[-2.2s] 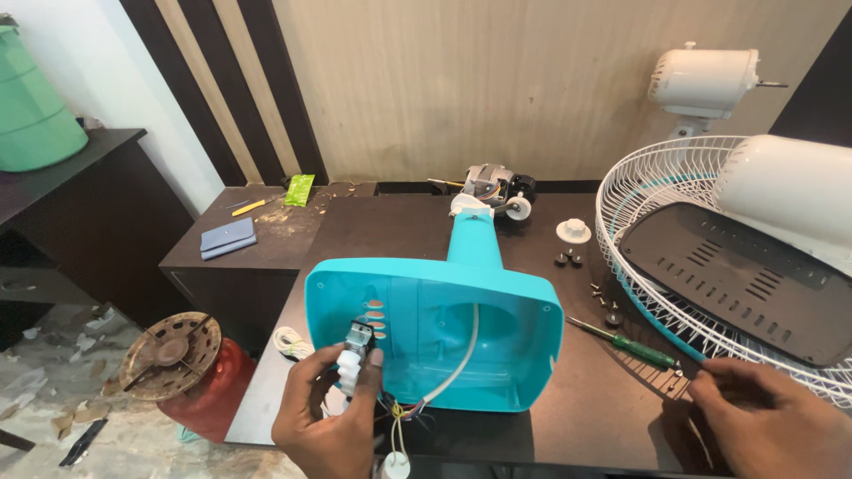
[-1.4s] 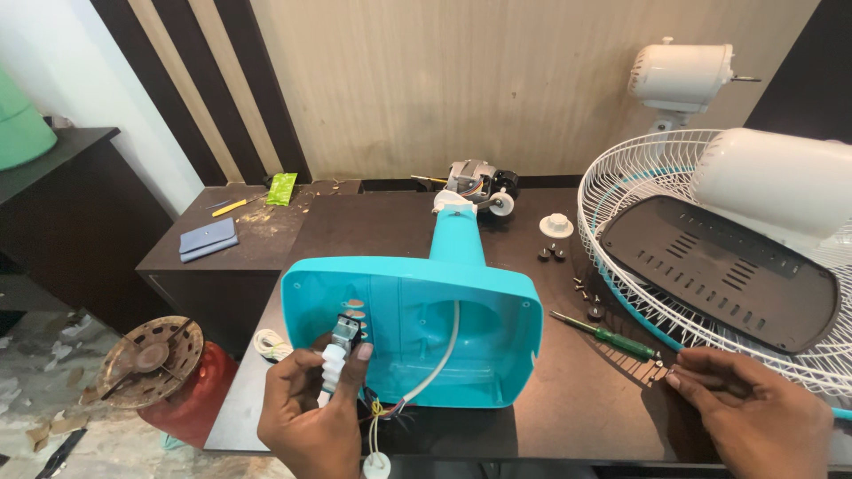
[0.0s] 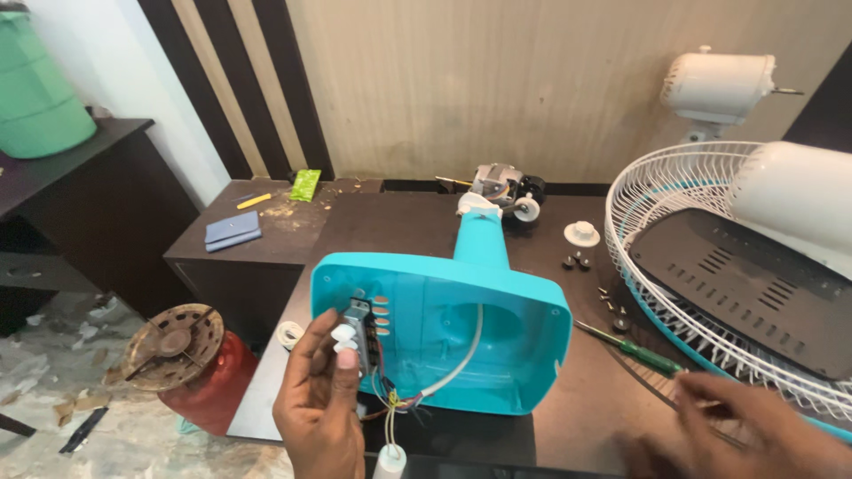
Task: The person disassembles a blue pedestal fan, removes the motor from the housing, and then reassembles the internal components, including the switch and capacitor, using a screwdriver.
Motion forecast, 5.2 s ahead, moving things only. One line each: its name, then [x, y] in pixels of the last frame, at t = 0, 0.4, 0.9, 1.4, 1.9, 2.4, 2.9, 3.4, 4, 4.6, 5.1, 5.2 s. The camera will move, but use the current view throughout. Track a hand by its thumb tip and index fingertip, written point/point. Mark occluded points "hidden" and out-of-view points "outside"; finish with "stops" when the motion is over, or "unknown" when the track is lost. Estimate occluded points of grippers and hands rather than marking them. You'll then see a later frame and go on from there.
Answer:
push-button switch assembly: [354, 338] [351, 344] [343, 358] [347, 362] [364, 340] [375, 331] [380, 338] [376, 335] [382, 345] [380, 344] [374, 333] [373, 330]
white cylindrical capacitor: [390, 463] [390, 463] [388, 443] [408, 454] [488, 447] [485, 408] [485, 385] [470, 364] [461, 357] stops
left hand: [351, 352]/[334, 318] [350, 365]/[325, 338] [334, 374]/[311, 356] [340, 378]/[315, 362] [371, 367]/[347, 349] [383, 358]/[358, 338] [382, 359]/[363, 338] [374, 353]/[357, 338] [383, 364]/[356, 346] [380, 367]/[344, 359] [375, 355]/[353, 348] [382, 349]/[361, 342]
right hand: [668, 398]/[672, 363] [467, 471]/[452, 467] [427, 440]/[425, 441] [437, 442]/[436, 449] [493, 415]/[489, 420] [491, 435]/[483, 384] [480, 364]/[493, 366] [475, 372]/[491, 332] [468, 368]/[474, 324] [473, 364]/[486, 318] [467, 362]/[490, 326] [467, 368]/[488, 327]

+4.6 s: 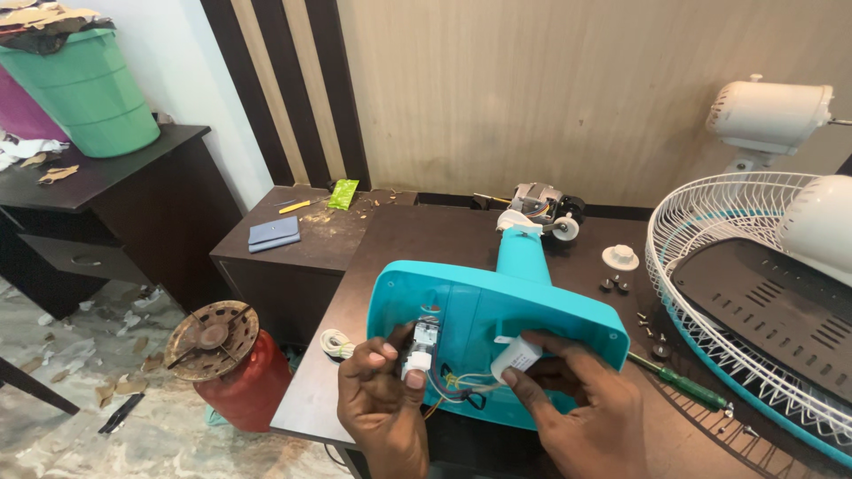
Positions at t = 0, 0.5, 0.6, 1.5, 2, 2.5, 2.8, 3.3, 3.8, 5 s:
push-button switch assembly: [422, 349] [416, 337] [416, 334] [436, 337] [434, 338] stops
white cylindrical capacitor: [515, 359] [515, 364] [512, 363] [507, 361] [503, 364] [506, 362] [502, 360] [504, 361] [502, 362] [491, 365]
small metal screw: hidden hidden hidden hidden [730, 421] [741, 416] [702, 398] [526, 393] [511, 355] [492, 334]
left hand: [421, 371]/[387, 360] [417, 359]/[395, 350] [424, 353]/[404, 345] [516, 382]/[492, 350] [513, 383]/[487, 353] [515, 383]/[490, 351] [513, 383]/[488, 349] [513, 382]/[491, 350] [508, 382]/[491, 350] [503, 378]/[487, 350]
right hand: [513, 376]/[529, 331] [507, 374]/[532, 339] [508, 380]/[530, 340] [601, 385]/[620, 371] [741, 447]/[752, 416] [751, 426]/[762, 414] [720, 410]/[729, 405] [538, 414]/[543, 388] [518, 364]/[543, 342] [499, 344]/[553, 321]

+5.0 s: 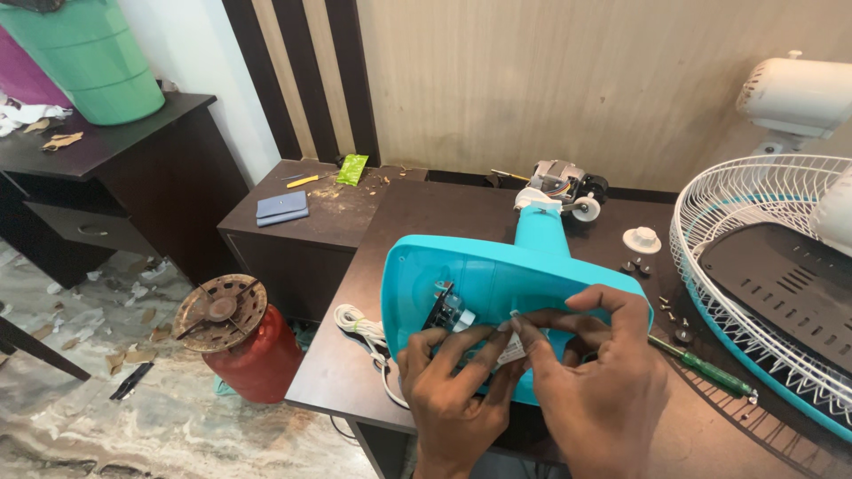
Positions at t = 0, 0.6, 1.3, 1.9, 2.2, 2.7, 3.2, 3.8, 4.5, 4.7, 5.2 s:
push-button switch assembly: [449, 313] [440, 310] [438, 308] [434, 304] stops
white cylindrical capacitor: [513, 347] [503, 347] [500, 342] [501, 335] [499, 331] [507, 332] stops
small metal screw: [515, 315] [508, 311] [501, 310] [498, 309] [501, 307] [503, 306] hidden hidden hidden hidden hidden
left hand: [524, 362]/[508, 332] [517, 355]/[495, 329] [505, 357]/[494, 319] [505, 358]/[489, 312] [508, 355]/[489, 312] [511, 354]/[495, 311] [517, 349]/[496, 312] stops
right hand: [522, 326]/[582, 304] [514, 322]/[564, 316] [507, 328]/[523, 307] [501, 324]/[513, 315] [505, 329]/[512, 314] [506, 322]/[518, 308] [791, 406]/[800, 374] [773, 424]/[785, 387] [792, 436]/[803, 412] [775, 426]/[788, 405] [785, 428]/[803, 399]

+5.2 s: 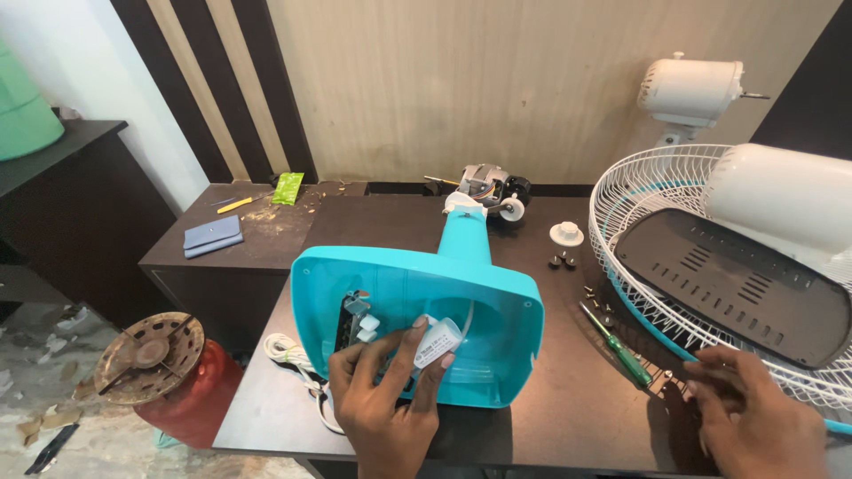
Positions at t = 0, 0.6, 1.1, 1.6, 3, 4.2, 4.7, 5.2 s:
push-button switch assembly: [357, 321] [357, 320] [352, 320] [355, 319] [348, 318] [348, 318] [413, 343] [388, 345]
white cylindrical capacitor: [437, 342] [436, 342] [426, 343] [424, 343] [420, 338] [450, 346] [492, 351] [495, 350]
blue plastic fan base: [421, 318] [421, 318] [421, 318] [421, 318] [421, 318] [465, 317] [492, 319] [491, 321]
green-handled screwdriver: [619, 347] [619, 347] [619, 347] [619, 347] [600, 330] [644, 341] stops
small metal screw: hidden [617, 370] [429, 320] [418, 316] hidden [520, 333] [537, 338] [517, 335]
left hand: [452, 358]/[423, 324] [448, 356]/[419, 324] [443, 355]/[414, 326] [430, 361]/[415, 329] [432, 354]/[403, 330] [460, 368]/[432, 342] [498, 373]/[472, 345] [498, 367]/[477, 340]
right hand: [697, 392]/[709, 363] [651, 364]/[670, 355] [441, 332]/[447, 292] [428, 331]/[428, 298] [590, 378]/[608, 365] [534, 349]/[531, 329] [552, 353]/[545, 333] [528, 350]/[529, 334]

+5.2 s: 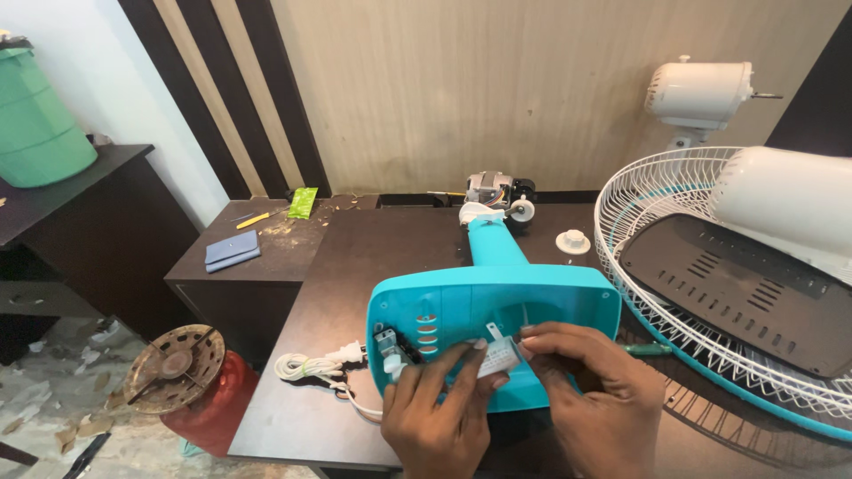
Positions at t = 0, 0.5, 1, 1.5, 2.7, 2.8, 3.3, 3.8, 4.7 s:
green-handled screwdriver: [642, 350] [642, 350] [642, 350] [642, 350] [642, 350] [642, 350] [630, 349] [622, 348] [670, 407]
small metal screw: [519, 342] [504, 335] [502, 337] [508, 337] [502, 330] stops
right hand: [531, 356]/[532, 340] [516, 345]/[567, 306] [514, 343]/[567, 314] [520, 341]/[572, 316] [515, 336]/[552, 319] [514, 336]/[551, 317] [617, 344]/[644, 344] [651, 370]/[632, 344] [668, 431]/[667, 384]

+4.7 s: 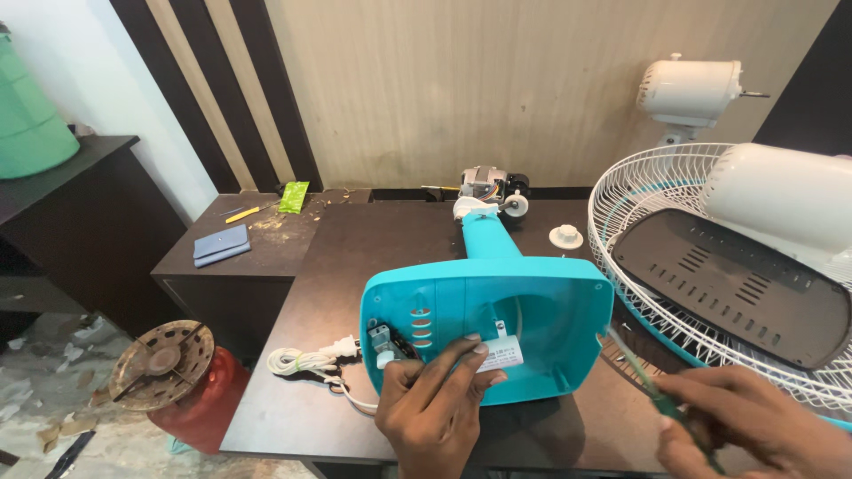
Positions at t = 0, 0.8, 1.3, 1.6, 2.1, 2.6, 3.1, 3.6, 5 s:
white cylindrical capacitor: [499, 353] [496, 353] [495, 353] [494, 354] [497, 350] [502, 346] [514, 339] stops
green-handled screwdriver: [662, 400] [554, 429] [542, 413] [540, 408] [542, 417] [538, 420] [535, 419] [541, 411] [530, 401]
left hand: [502, 371]/[481, 348] [497, 374]/[478, 350] [495, 373]/[478, 348] [494, 373]/[477, 349] [493, 372]/[480, 355] [498, 367]/[480, 370] [514, 370]/[493, 369] [510, 363]/[491, 371] [510, 375]/[486, 364]
right hand: [660, 424]/[660, 378] [529, 411]/[542, 397] [527, 401]/[532, 388] [529, 399]/[530, 382] [530, 408]/[531, 392] [534, 409]/[527, 396] [519, 413]/[519, 393] [526, 408]/[526, 390] [512, 398]/[516, 376]

